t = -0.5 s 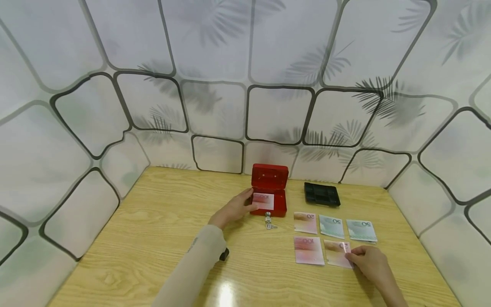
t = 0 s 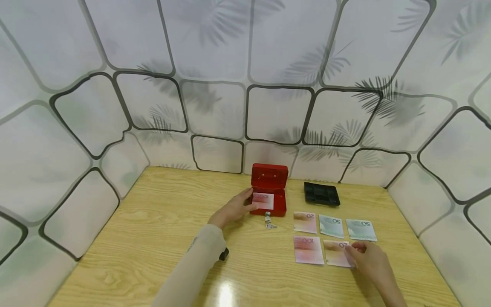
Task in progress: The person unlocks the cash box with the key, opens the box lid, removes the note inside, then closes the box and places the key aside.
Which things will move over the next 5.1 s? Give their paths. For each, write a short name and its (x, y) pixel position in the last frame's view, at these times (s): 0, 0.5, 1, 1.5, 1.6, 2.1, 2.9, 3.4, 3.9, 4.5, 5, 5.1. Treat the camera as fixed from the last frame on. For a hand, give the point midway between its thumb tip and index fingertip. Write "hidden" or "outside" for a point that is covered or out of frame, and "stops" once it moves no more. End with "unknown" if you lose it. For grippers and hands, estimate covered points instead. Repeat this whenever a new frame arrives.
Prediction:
right hand: (348, 246) (333, 221) (305, 205) (283, 197) (281, 197) (272, 200) (269, 206) (267, 203) (269, 198) (269, 203) (272, 195) (272, 193)

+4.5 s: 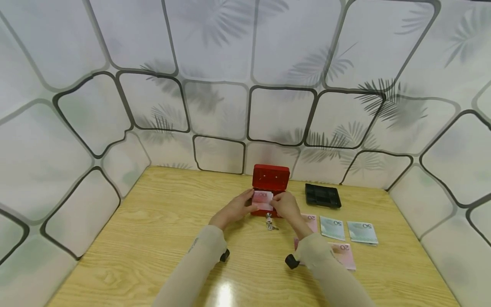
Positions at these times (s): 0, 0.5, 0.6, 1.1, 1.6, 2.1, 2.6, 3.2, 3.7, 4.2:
pink 100 banknote: (262, 200) (265, 195) (266, 194) (272, 191) (285, 190) (307, 195) (335, 205) (366, 224) (374, 242) (383, 259)
right hand: (271, 204) (273, 196) (274, 194) (280, 191) (294, 190) (315, 196) (346, 206) (378, 226) unknown

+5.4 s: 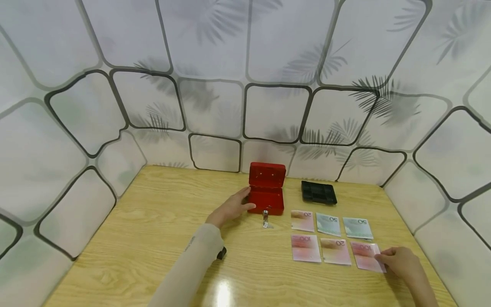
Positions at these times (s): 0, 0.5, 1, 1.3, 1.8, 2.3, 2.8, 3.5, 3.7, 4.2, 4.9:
black coin tray: (318, 193) (318, 193) (318, 193) (318, 193) (318, 193) (318, 193) (318, 193) (318, 192) (319, 192) (318, 193) (306, 191)

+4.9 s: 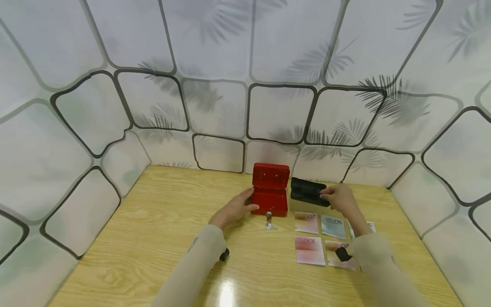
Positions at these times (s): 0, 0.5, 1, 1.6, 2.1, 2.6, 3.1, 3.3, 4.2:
black coin tray: (310, 193) (290, 198) (278, 198) (269, 198) stops
right hand: (320, 194) (300, 199) (288, 199) (280, 198) (280, 199) (280, 199) (279, 196) (287, 185) (287, 166)

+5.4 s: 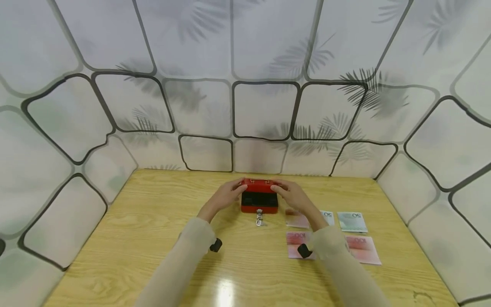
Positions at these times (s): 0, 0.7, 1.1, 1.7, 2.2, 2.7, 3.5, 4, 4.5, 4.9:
left hand: (247, 181) (246, 192) (246, 195) (246, 196) stops
right hand: (271, 183) (271, 194) (271, 196) (271, 197) (273, 198) (261, 219) (259, 221) (259, 223) (258, 221) (257, 218)

